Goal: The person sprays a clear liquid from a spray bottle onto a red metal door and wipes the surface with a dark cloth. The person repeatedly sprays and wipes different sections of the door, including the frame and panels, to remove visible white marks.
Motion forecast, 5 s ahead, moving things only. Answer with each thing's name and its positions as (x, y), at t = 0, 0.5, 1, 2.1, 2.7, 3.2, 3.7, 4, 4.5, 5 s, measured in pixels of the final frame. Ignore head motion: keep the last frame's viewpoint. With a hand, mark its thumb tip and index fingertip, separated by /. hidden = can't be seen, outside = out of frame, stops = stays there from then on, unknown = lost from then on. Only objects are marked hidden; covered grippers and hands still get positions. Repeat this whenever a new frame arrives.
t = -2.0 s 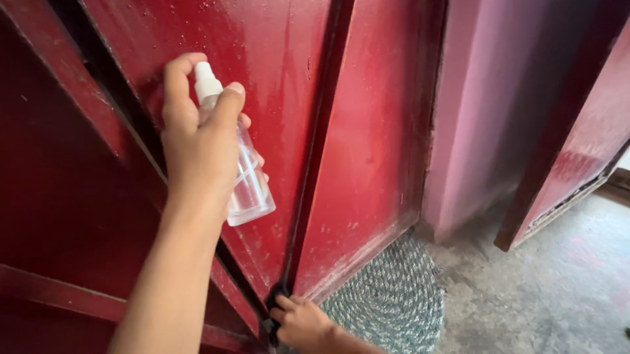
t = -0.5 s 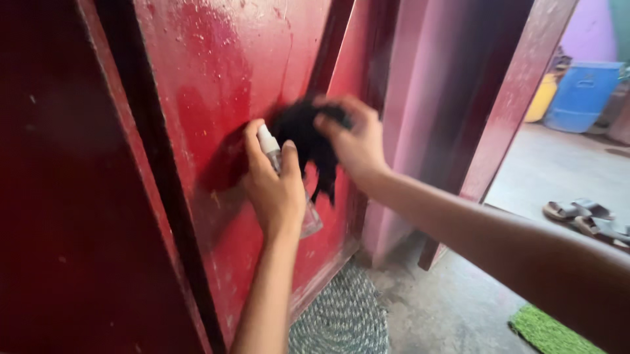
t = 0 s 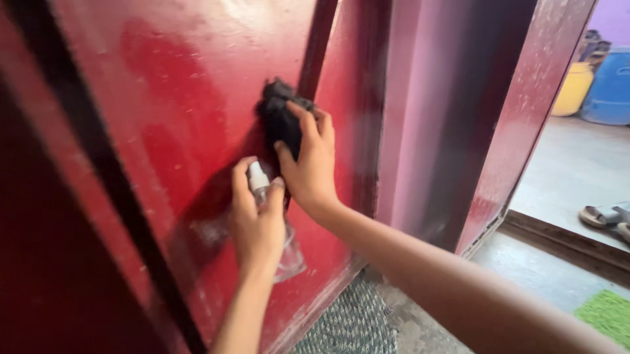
clear spray bottle with white nozzle: (276, 224) (331, 187) (313, 181) (304, 199) (305, 177) (285, 174) (294, 168) (284, 169) (282, 167) (280, 176)
black cloth: (283, 123) (336, 122) (312, 148) (315, 174) (324, 183) (303, 205) (313, 91) (337, 209) (344, 113) (312, 237)
left hand: (280, 175)/(254, 152) (332, 146)/(312, 119) (320, 142)/(297, 120) (318, 154)/(299, 137) (318, 148)/(294, 117) (298, 152)/(270, 114) (302, 146)/(279, 103) (295, 148)/(269, 107) (293, 152)/(271, 113) (293, 157)/(274, 119)
right hand: (281, 148)/(291, 109) (336, 134)/(347, 106) (306, 168)/(315, 142) (326, 175)/(323, 153) (326, 183)/(322, 165) (305, 223)/(299, 207) (316, 55)/(318, 57) (336, 214)/(332, 185) (330, 129)/(337, 113) (306, 250)/(301, 230)

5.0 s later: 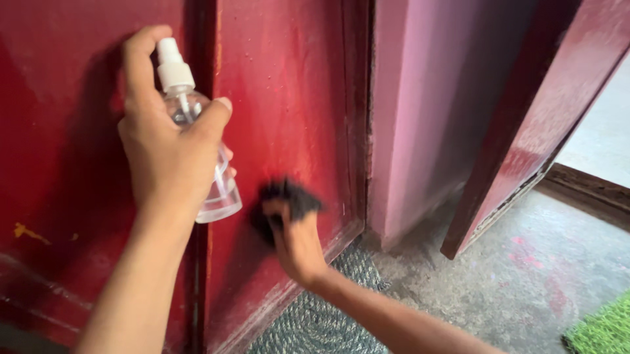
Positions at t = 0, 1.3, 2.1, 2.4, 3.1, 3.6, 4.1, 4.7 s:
clear spray bottle with white nozzle: (197, 136) (193, 137) (318, 224) (330, 244) (304, 294) (301, 302) (296, 309) (292, 309)
black cloth: (285, 206) (253, 295) (389, 257) (380, 242) (366, 259) stops
left hand: (219, 103)/(170, 35) (206, 110)/(149, 45) (320, 190)/(307, 170) (333, 182)/(345, 218) (257, 236)/(287, 250) (263, 231)/(294, 257) (294, 225)/(306, 268) (265, 225)/(290, 259)
right hand: (277, 222)/(269, 199) (269, 306)/(255, 301) (377, 226)/(358, 223) (378, 230)/(368, 226) (368, 239)/(347, 228) (369, 243)/(349, 230) (369, 242)/(349, 234) (365, 244)/(345, 229)

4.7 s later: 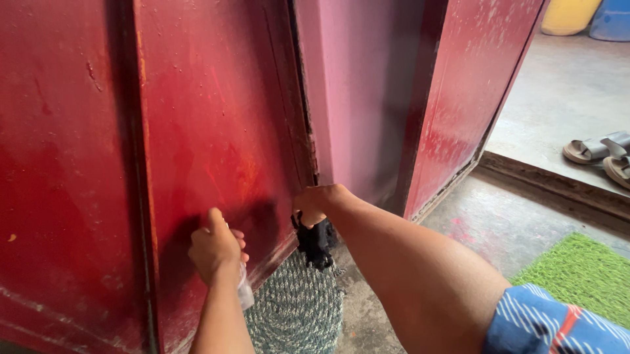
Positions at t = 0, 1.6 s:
clear spray bottle with white nozzle: (242, 280) (163, 145)
black cloth: (314, 239) (204, 65)
left hand: (213, 210)/(238, 239) (124, 59)/(179, 117)
right hand: (311, 225)/(294, 216) (208, 54)/(215, 34)

